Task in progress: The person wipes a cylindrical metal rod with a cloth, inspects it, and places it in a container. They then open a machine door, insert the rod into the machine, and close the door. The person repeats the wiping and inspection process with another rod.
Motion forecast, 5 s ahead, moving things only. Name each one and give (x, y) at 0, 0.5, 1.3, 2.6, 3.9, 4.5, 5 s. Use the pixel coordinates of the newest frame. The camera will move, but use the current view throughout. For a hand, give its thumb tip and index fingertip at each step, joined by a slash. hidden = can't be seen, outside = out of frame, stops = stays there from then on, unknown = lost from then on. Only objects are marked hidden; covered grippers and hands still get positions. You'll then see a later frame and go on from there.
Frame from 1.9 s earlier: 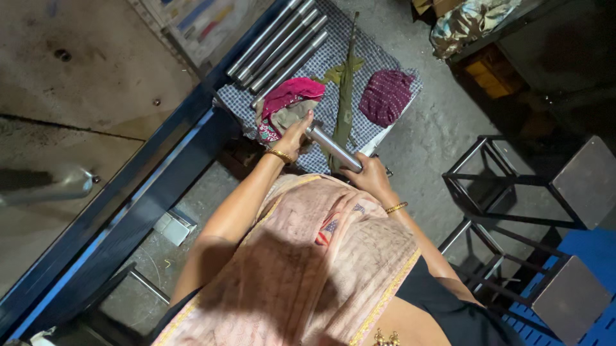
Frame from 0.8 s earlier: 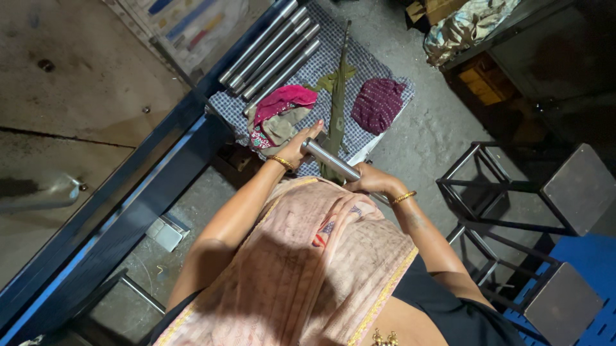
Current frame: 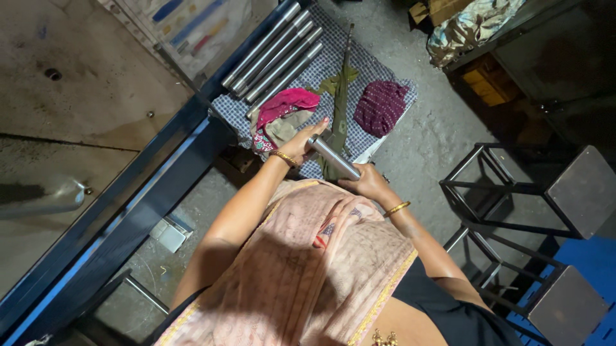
shiny steel rod: (341, 163) (350, 164) (292, 152) (179, 332) outside outside outside
left hand: (327, 119)/(332, 132) (324, 137)/(315, 148) (296, 169)/(298, 156) outside outside outside outside
right hand: (341, 183)/(345, 176) (350, 182)/(353, 177) (301, 188)/(304, 176) outside/(203, 340) outside outside outside

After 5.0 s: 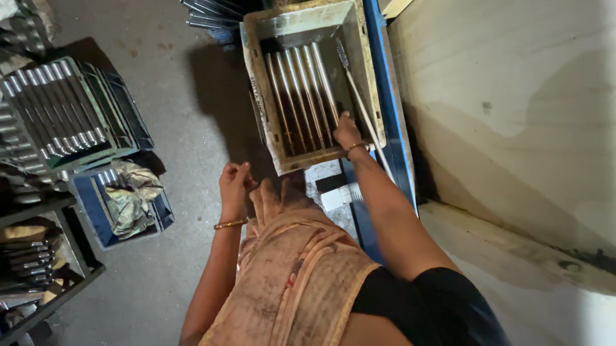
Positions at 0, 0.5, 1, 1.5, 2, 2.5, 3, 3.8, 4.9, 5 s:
left hand: (245, 164)/(242, 172) (260, 166)/(255, 172) (279, 178)/(273, 185) (278, 236)/(273, 240) (311, 279)/(307, 283) (384, 337)/(377, 335) outside outside outside outside
right hand: (337, 118)/(343, 105) (342, 134)/(343, 133) (354, 182)/(358, 178) (365, 254)/(363, 252) outside/(400, 340) outside outside outside outside outside

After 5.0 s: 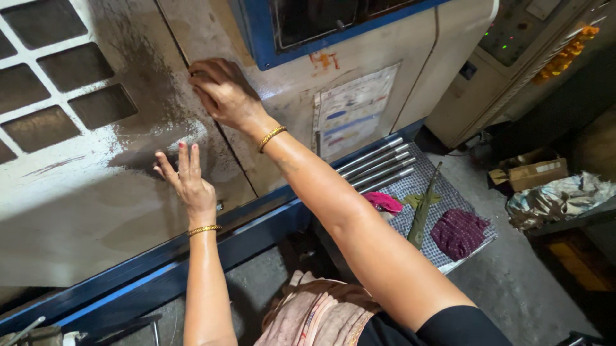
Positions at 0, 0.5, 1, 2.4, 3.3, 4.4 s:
sliding machine door with grid window: (91, 149) (91, 149) (91, 149) (91, 149) (91, 149) (62, 144)
left hand: (193, 170)/(199, 145) (193, 172)/(197, 145) (194, 171)/(196, 145) (195, 171)/(199, 147) (196, 169)/(199, 151) (174, 117)/(127, 94)
right hand: (198, 93)/(192, 82) (200, 92)/(194, 82) (197, 92)/(193, 84) (200, 92)/(196, 85) (182, 131)/(160, 82) (177, 124)/(168, 64)

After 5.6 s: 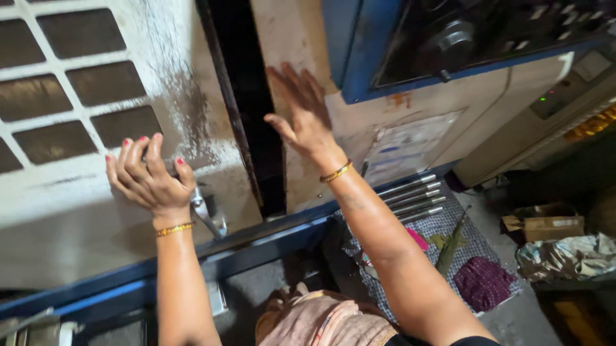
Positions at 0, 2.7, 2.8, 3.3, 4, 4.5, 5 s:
sliding machine door with grid window: (101, 149) outside outside outside outside stops
left hand: (177, 155)/(158, 137) outside outside outside outside outside outside
right hand: (262, 118)/(272, 69) (310, 104)/(326, 107) (310, 106)/(325, 105) (286, 107)/(300, 80) (270, 110)/(280, 78) (170, 136)/(164, 117) (168, 110)/(165, 109)

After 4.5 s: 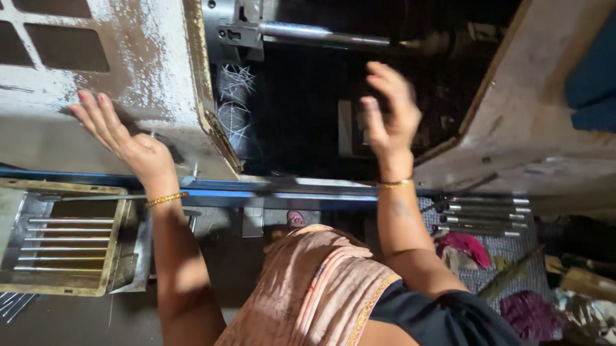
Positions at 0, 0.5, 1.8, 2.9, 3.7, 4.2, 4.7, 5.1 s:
shiny steel rod: (325, 37) (325, 37) (332, 69) (373, 236) (483, 295) (514, 277) (516, 262) (516, 262)
pink and grey rag: (460, 252) (460, 252) (460, 252) (460, 252) (460, 252) (460, 252) (578, 270) (565, 263)
right hand: (370, 96)/(378, 76) (322, 48)/(316, 45) (340, 62)/(335, 62) (369, 225)/(362, 228) (478, 283)/(473, 286) (510, 264)/(507, 269) (461, 258)/(486, 239) (490, 245)/(481, 239)

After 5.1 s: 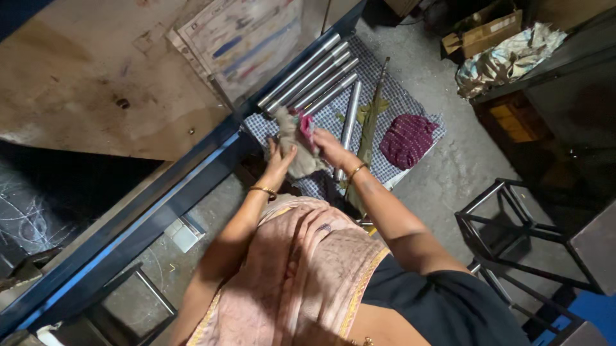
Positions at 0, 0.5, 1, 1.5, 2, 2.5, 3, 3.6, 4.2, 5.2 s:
pink and grey rag: (298, 142) (308, 152) (312, 154) (322, 150) (322, 150) (322, 150) (322, 150) (322, 150) (322, 150) hidden
dark steel rod with shiny ends: (319, 103) (319, 103) (319, 103) (321, 104) (322, 109) (298, 140) (230, 197) (137, 228) outside outside
left hand: (299, 144)/(286, 128) (324, 157)/(324, 162) (292, 143)/(280, 133) (290, 125)/(295, 128) (296, 126)/(303, 129) (238, 167)/(245, 169) (176, 248)/(198, 244) (86, 318)/(88, 315) outside outside
right hand: (303, 132)/(296, 130) (314, 128)/(308, 138) (304, 162)/(308, 137) (310, 134)/(317, 114) (323, 83)/(315, 89) (291, 147)/(287, 143) (207, 235)/(201, 222) (88, 297)/(81, 273) outside outside

